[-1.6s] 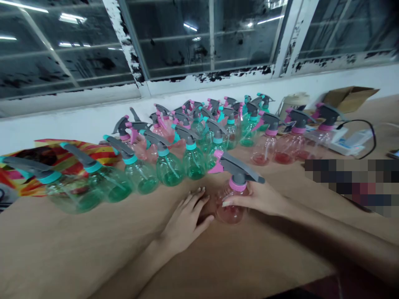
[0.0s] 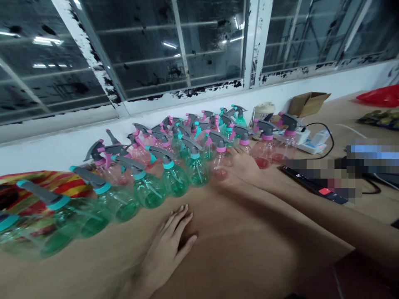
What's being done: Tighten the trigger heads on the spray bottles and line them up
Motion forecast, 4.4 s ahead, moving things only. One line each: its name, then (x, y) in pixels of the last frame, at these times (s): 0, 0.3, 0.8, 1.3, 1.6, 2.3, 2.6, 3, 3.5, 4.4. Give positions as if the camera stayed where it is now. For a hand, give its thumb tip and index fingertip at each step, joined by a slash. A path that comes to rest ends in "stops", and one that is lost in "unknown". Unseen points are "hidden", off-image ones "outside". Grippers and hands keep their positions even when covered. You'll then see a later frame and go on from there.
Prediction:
pink spray bottle with grey trigger head: (243, 145) (243, 145) (243, 145) (245, 153) (256, 183) (228, 225) (227, 223) (221, 220) (205, 210) (201, 209)
right hand: (219, 166)/(224, 153) (220, 165)/(224, 150) (248, 151)/(255, 145) (241, 156)/(251, 149) (249, 191)/(261, 175) (233, 234)/(233, 194) (216, 215)/(210, 189) (213, 206)/(204, 198) (196, 194)/(194, 192) (190, 194)/(188, 193)

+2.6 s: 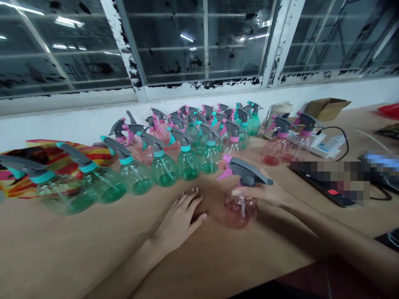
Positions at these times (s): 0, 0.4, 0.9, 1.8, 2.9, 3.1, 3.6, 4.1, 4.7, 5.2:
pink spray bottle with grey trigger head: (243, 196) (235, 192) (218, 182) (216, 177) (218, 176) (220, 178) (219, 177) (219, 178) stops
right hand: (231, 190)/(225, 170) (228, 184)/(219, 177) (213, 172)/(210, 171) (208, 170)/(205, 170) (208, 171)/(212, 172) (208, 174)/(214, 176) (207, 175)/(210, 172) (207, 175)/(206, 172) (205, 171)/(210, 174) (207, 172)/(205, 168)

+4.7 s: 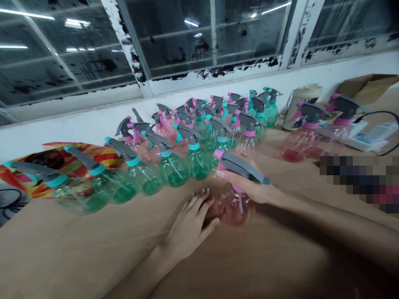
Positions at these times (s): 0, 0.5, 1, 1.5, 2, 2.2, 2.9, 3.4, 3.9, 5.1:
pink spray bottle with grey trigger head: (237, 192) (237, 192) (237, 194) (236, 195) (237, 196) (242, 200) (242, 201) (241, 200) (242, 200) (258, 195)
right hand: (218, 174)/(223, 177) (220, 175)/(217, 170) (220, 177)/(215, 166) (219, 176)/(214, 170) (220, 176)/(214, 162) (226, 180)/(222, 177) (227, 182)/(223, 173) (223, 181)/(222, 176) (225, 180)/(223, 174) (254, 203)/(254, 179)

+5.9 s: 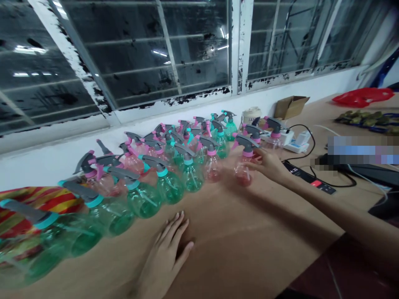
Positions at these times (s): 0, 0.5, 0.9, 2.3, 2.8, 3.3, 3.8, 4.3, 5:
pink spray bottle with grey trigger head: (246, 163) (232, 154) stops
pink spray bottle with grey trigger head: (255, 143) (255, 143) (255, 143) (260, 158) (239, 202) (224, 220) (205, 220) (200, 214) (200, 222)
left hand: (189, 243)/(188, 221) (185, 243)/(187, 218) (186, 244)/(188, 218) (188, 239)/(188, 215) (188, 239)/(188, 218) (195, 244)/(191, 223) (196, 245)/(193, 226) (189, 243)/(186, 225) (185, 242)/(182, 224)
right hand: (243, 162)/(247, 155) (228, 152)/(234, 150) (232, 155)/(235, 145) (256, 156)/(265, 153) (233, 210)/(240, 187) (207, 232)/(204, 213) (180, 213)/(173, 203) (178, 207)/(174, 204) (174, 216)/(181, 213)

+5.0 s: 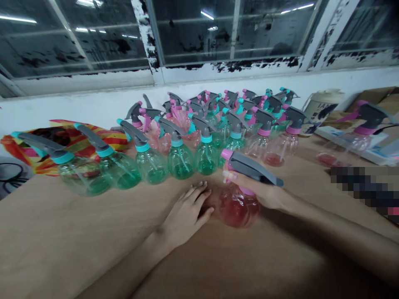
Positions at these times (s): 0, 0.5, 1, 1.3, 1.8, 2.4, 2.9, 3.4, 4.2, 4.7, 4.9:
pink spray bottle with grey trigger head: (242, 194) (238, 202) (238, 196) (239, 192) (242, 194) (241, 193) (240, 194) (240, 193) (243, 196) stops
right hand: (225, 177)/(229, 178) (220, 186)/(222, 188) (221, 180)/(217, 175) (222, 174)/(220, 175) (226, 177)/(228, 182) (227, 178)/(226, 178) (225, 178)/(228, 179) (221, 175)/(228, 181) (227, 181)/(225, 180) (227, 182)/(220, 178) (224, 180)/(221, 180)

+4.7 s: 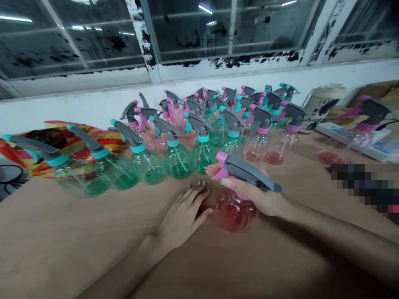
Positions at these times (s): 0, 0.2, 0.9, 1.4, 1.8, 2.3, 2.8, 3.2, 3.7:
right hand: (222, 184)/(215, 180) (220, 182)/(217, 181) (222, 184)/(218, 181) (223, 185)/(218, 181) (217, 181)/(221, 183) (219, 183)/(218, 184) (221, 185)/(213, 179) (220, 197)/(216, 183) (235, 220)/(231, 181)

